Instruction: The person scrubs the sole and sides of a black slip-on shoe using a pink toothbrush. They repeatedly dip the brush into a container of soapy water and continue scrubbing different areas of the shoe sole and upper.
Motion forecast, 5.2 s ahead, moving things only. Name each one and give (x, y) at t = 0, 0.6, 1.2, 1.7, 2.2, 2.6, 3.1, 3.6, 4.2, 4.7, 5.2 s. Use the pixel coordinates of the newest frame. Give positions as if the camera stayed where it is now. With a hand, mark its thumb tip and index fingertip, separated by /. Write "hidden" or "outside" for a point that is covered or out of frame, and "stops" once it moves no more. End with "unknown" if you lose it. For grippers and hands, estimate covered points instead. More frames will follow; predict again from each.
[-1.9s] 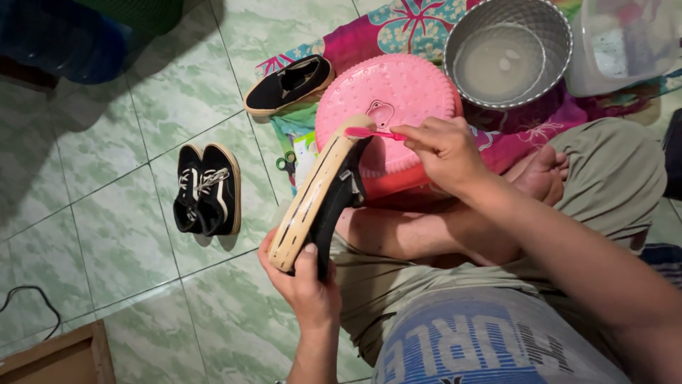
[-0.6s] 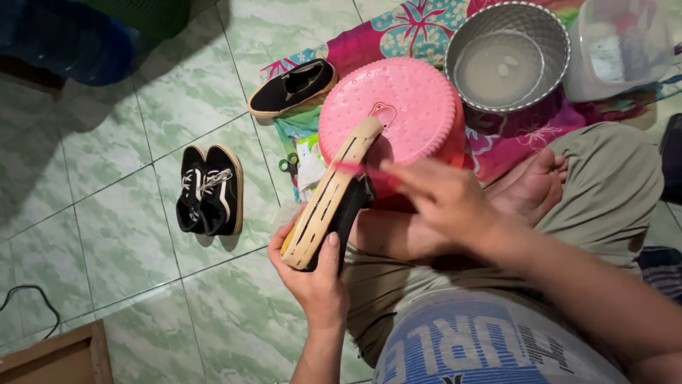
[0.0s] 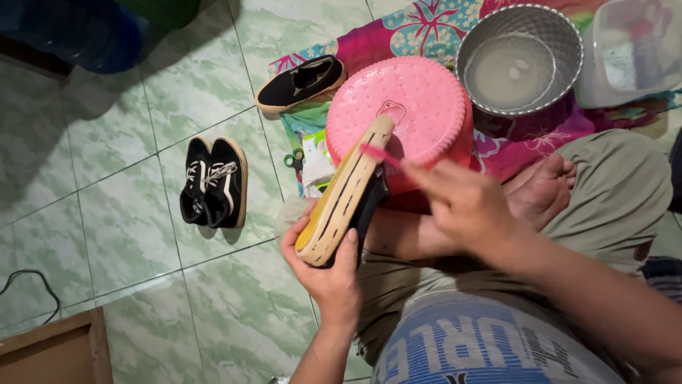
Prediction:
black slip-on shoe: (347, 194) (354, 170) (353, 172) (350, 172) (357, 170) (363, 170) (361, 169) (355, 176) (343, 172) (345, 173) (340, 178)
pink toothbrush: (394, 162) (363, 193) (361, 218) (380, 200) (386, 217) (380, 225) (365, 221) (399, 162) (347, 224) (344, 229) (360, 190)
left hand: (350, 232)/(307, 222) (359, 207)/(311, 203) (362, 211)/(311, 206) (357, 203)/(307, 196) (375, 206)/(321, 173) (379, 214)/(326, 175) (380, 210)/(324, 179) (370, 207)/(308, 189) (359, 207)/(303, 186) (359, 211)/(303, 189) (344, 206)/(294, 202)
right hand: (439, 186)/(404, 162) (411, 218)/(372, 197) (410, 229)/(370, 216) (424, 195)/(390, 194) (428, 224)/(398, 204) (407, 234)/(390, 221) (430, 213)/(370, 208) (435, 165)/(410, 160) (371, 218)/(353, 212) (369, 223)/(349, 216) (404, 186)/(371, 181)

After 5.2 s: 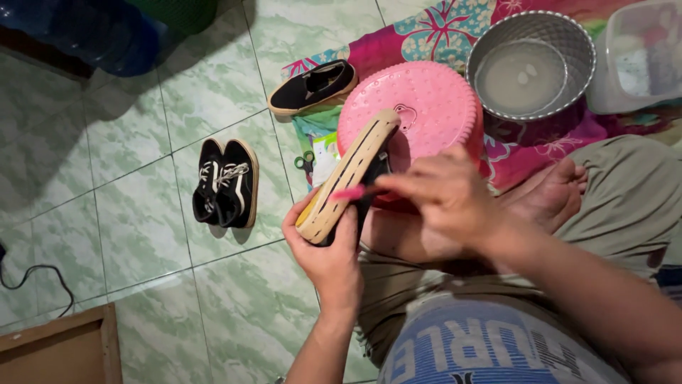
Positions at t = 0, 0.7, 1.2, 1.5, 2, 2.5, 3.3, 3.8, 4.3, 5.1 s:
black slip-on shoe: (350, 179) (354, 180) (361, 177) (363, 179) (352, 187) (352, 189) (346, 187) (371, 138) (367, 124) (371, 142)
pink toothbrush: (370, 191) (375, 203) (351, 247) (361, 222) (404, 155) (386, 165) (411, 145) (491, 166) (422, 168) (429, 154)
left hand: (353, 207)/(305, 201) (356, 214)/(313, 203) (379, 212)/(323, 193) (372, 219)/(324, 196) (357, 220)/(305, 212) (349, 225)/(309, 216) (343, 225)/(299, 202) (355, 181)/(353, 98) (368, 167)/(365, 152) (340, 149)/(340, 179)
right hand: (413, 188)/(381, 182) (396, 214)/(388, 195) (383, 246)/(362, 234) (408, 220)/(372, 216) (436, 172)/(412, 158) (433, 180)/(397, 162) (431, 160)/(416, 140) (503, 180)/(497, 163) (467, 168)/(434, 163) (469, 148)/(437, 148)

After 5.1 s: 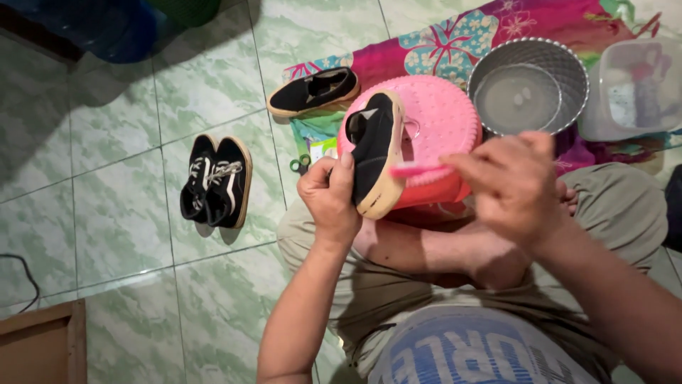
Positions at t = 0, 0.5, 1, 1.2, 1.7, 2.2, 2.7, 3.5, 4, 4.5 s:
black slip-on shoe: (376, 153) (389, 159) (379, 156) (379, 157) (367, 161) (356, 174) (346, 174) (343, 181) (340, 193) (346, 199)
pink toothbrush: (435, 169) (411, 201) (416, 196) (424, 199) (382, 212) (392, 191) (392, 183) (412, 173) (668, 109) (630, 109)
left hand: (345, 157)/(342, 187) (384, 160)/(379, 181) (349, 147)/(348, 177) (352, 144)/(353, 172) (329, 172)/(329, 197) (311, 197)/(319, 218) (295, 202)/(303, 224) (285, 211)/(297, 225) (281, 223)/(288, 237) (553, 252)/(584, 179)
right hand: (474, 165)/(444, 163) (430, 167)/(426, 186) (457, 148)/(436, 177) (474, 153)/(443, 179) (401, 186)/(391, 191) (400, 186)/(392, 178) (401, 181)/(396, 178) (429, 173)/(420, 162) outside/(675, 113) (634, 96)/(630, 94)

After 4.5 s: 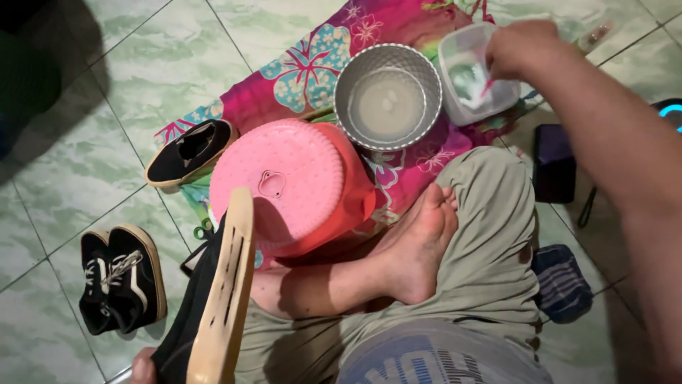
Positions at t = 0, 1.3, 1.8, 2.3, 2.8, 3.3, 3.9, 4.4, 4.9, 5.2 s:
black slip-on shoe: (211, 297) (227, 260) (224, 257) (229, 258) (215, 249) (255, 225) (246, 248) (251, 250) (257, 254) (265, 248)
pink toothbrush: (489, 83) (475, 68) (499, 67) (525, 89) (507, 98) (450, 161) (347, 275) (314, 299) (332, 265) (288, 322)
left hand: (439, 271)/(444, 191) (452, 269)/(459, 193) (452, 267)/(458, 189) (491, 233)/(475, 185) (398, 211)/(391, 199) (196, 257)/(223, 277) (214, 252)/(230, 280) (229, 249)/(246, 275) (233, 247)/(244, 281) (246, 240)/(259, 265)
right hand: (488, 72)/(485, 69) (488, 61)/(486, 59) (526, 64)/(514, 66) (532, 112)/(533, 104) (522, 116)/(525, 109) (536, 111)/(534, 105) (381, 262)/(365, 258) (347, 276)/(343, 274) (356, 242)/(350, 245) (303, 293)/(317, 292)

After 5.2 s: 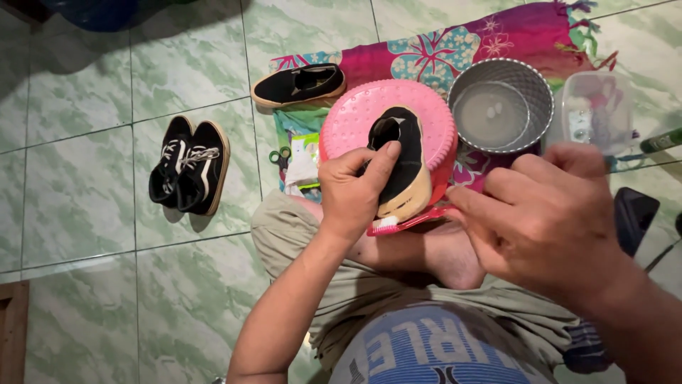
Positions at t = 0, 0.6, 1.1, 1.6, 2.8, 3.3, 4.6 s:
black slip-on shoe: (402, 162) (388, 164) (365, 171) (356, 182) (343, 176) (351, 178) (343, 180)
pink toothbrush: (421, 218) (450, 176) (386, 228) (368, 228) (377, 191) (371, 219) (385, 169)
left hand: (392, 148)/(387, 175) (364, 157)/(358, 186) (307, 189)/(318, 204) (302, 195)/(310, 220) (283, 184)/(309, 193) (285, 197)/(292, 223) (283, 182)/(307, 207)
right hand: (449, 196)/(460, 200) (478, 169)/(478, 175) (414, 211)/(409, 208) (392, 214)/(392, 217) (401, 189)/(393, 191) (396, 208)/(391, 213) (408, 173)/(401, 176)

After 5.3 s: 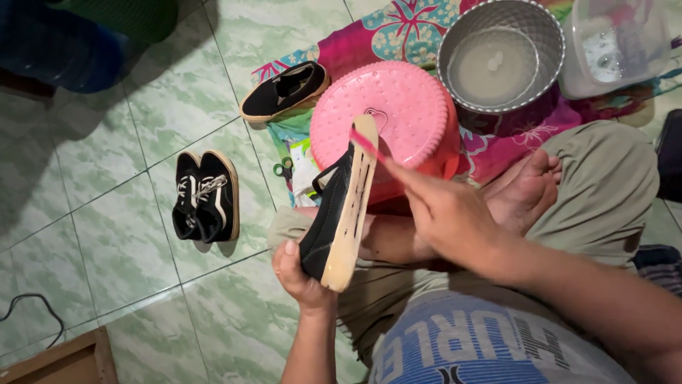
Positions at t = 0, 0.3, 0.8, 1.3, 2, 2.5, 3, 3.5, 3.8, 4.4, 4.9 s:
black slip-on shoe: (342, 204) (332, 202) (324, 200) (326, 202) (344, 197) (342, 198) (344, 205) (347, 206) (356, 195) (337, 197) (334, 191)
pink toothbrush: (379, 157) (376, 156) (362, 220) (370, 192) (377, 239) (370, 242) (383, 246) (374, 270) (381, 252) (387, 192) (365, 228)
left hand: (286, 240)/(297, 265) (275, 229)/(301, 248) (259, 219)/(291, 219) (269, 233)/(303, 204) (298, 225)/(310, 234) (295, 221)/(307, 236) (306, 216)/(309, 251) (328, 199)/(323, 243) (348, 185)/(345, 222) (308, 168)/(302, 218) (293, 160)/(296, 212)
right hand: (409, 192)/(386, 164) (406, 198)/(383, 172) (401, 237)/(369, 217) (416, 229)/(382, 206) (395, 222)/(372, 220) (379, 230)/(374, 225) (390, 232)/(390, 230) (387, 239)/(389, 238) (389, 214)/(397, 231) (386, 177)/(401, 166) (366, 185)/(392, 207)

